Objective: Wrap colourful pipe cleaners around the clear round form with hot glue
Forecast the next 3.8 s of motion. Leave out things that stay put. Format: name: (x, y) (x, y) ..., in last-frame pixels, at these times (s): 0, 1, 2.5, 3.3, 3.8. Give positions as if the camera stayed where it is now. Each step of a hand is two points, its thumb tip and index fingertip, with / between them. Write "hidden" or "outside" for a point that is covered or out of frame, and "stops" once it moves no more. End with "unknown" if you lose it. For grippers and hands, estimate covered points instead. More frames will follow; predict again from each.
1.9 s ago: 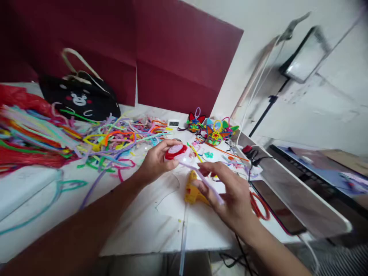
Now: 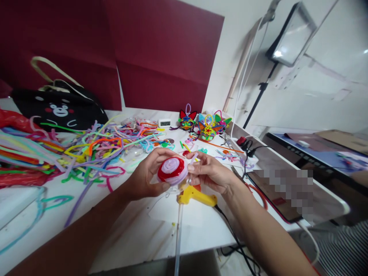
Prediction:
clear round form with red and lilac coils: (173, 170) (170, 162) (164, 157) (168, 161) (165, 159)
lilac pipe cleaner: (192, 159) (189, 162) (185, 160) (188, 164) (185, 162)
left hand: (171, 189)/(174, 157) (179, 174)/(176, 151) (174, 166)/(170, 146) (176, 171)/(173, 151) (175, 167)/(170, 149)
right hand: (187, 168)/(188, 158) (178, 170)/(190, 159) (179, 167)/(183, 169) (187, 172)/(188, 179) (184, 168)/(183, 171)

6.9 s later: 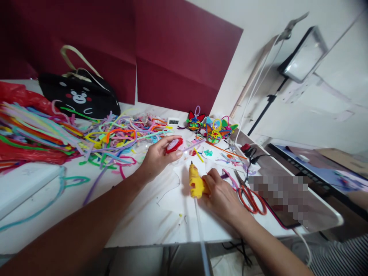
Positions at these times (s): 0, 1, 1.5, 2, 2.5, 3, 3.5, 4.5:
clear round form with red and lilac coils: (174, 146) (185, 160) stops
yellow hot glue gun: (195, 183) (216, 191) (235, 197) (235, 197) (234, 199) (236, 192) (234, 194) (236, 190)
lilac pipe cleaner: (194, 146) (201, 178) (200, 186) (201, 185) (201, 186) (200, 180) (200, 181) (201, 178)
left hand: (183, 152)/(181, 138) (188, 174)/(191, 153) stops

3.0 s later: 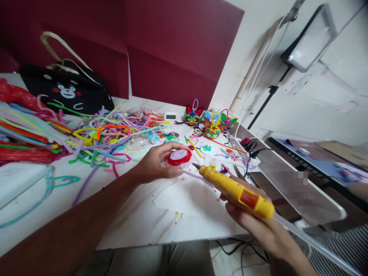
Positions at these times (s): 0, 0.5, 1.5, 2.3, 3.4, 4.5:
right hand: (227, 204)/(219, 202) (225, 206)/(219, 208) (227, 201)/(225, 208) unknown

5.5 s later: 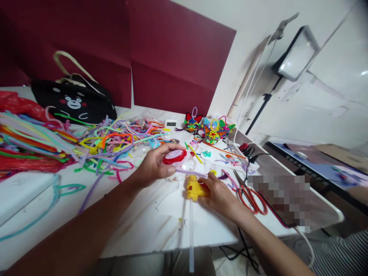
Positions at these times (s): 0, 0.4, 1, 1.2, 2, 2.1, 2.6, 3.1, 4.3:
clear round form with red and lilac coils: (176, 158) (177, 160) (179, 163) (179, 163) (182, 163) (184, 159) (180, 158) (180, 162) (170, 152)
lilac pipe cleaner: (190, 172) (193, 173) (193, 163) (192, 163) (195, 163) (196, 158) (191, 160) (191, 165) hidden
left hand: (178, 171)/(184, 150) (181, 171)/(183, 151) (182, 174)/(186, 154) (182, 176)/(187, 154) (183, 179)/(187, 150) (184, 175)/(186, 147) (186, 171)/(183, 148) (184, 174)/(185, 153) (178, 158)/(174, 144)
right hand: (200, 197)/(197, 185) (196, 183)/(196, 175) (197, 163)/(197, 165) (195, 163)/(196, 166) (196, 165)/(200, 154) (197, 162)/(202, 152) (190, 167)/(201, 155) (189, 172)/(199, 159) (208, 201)/(199, 186)

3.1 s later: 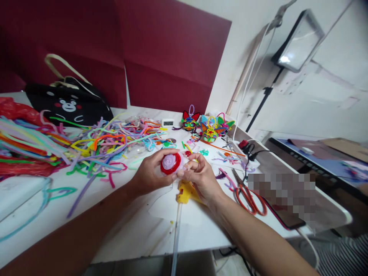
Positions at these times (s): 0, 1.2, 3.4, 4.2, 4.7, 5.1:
clear round form with red and lilac coils: (171, 163) (160, 153) (170, 169) stops
yellow hot glue gun: (186, 192) (183, 188) (222, 214) hidden hidden hidden
lilac pipe cleaner: (181, 166) hidden (177, 180) stops
left hand: (176, 176)/(177, 153) (167, 159)/(165, 144) (170, 185)/(180, 160) stops
right hand: (178, 174)/(191, 159) (202, 202)/(193, 187) (217, 231)/(207, 206) unknown

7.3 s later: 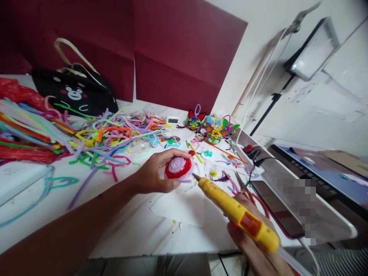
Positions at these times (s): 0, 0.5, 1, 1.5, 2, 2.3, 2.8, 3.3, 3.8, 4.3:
clear round form with red and lilac coils: (179, 167) (179, 168) (179, 168) (179, 167) (174, 159) (172, 157) (175, 161) (175, 162) (175, 161) (178, 161)
yellow hot glue gun: hidden hidden (235, 215) (236, 214) (231, 186) (197, 185) (189, 191) stops
lilac pipe cleaner: (186, 181) (185, 181) (185, 181) (186, 181) (181, 169) (179, 167) (183, 172) hidden hidden hidden
left hand: (179, 185)/(189, 160) (179, 184)/(190, 160) (179, 185)/(190, 160) (178, 185)/(189, 160) (176, 175)/(183, 150) (174, 173)/(181, 147) (178, 175)/(184, 151) (179, 176)/(184, 152) (177, 173)/(184, 150) (182, 173)/(185, 151)

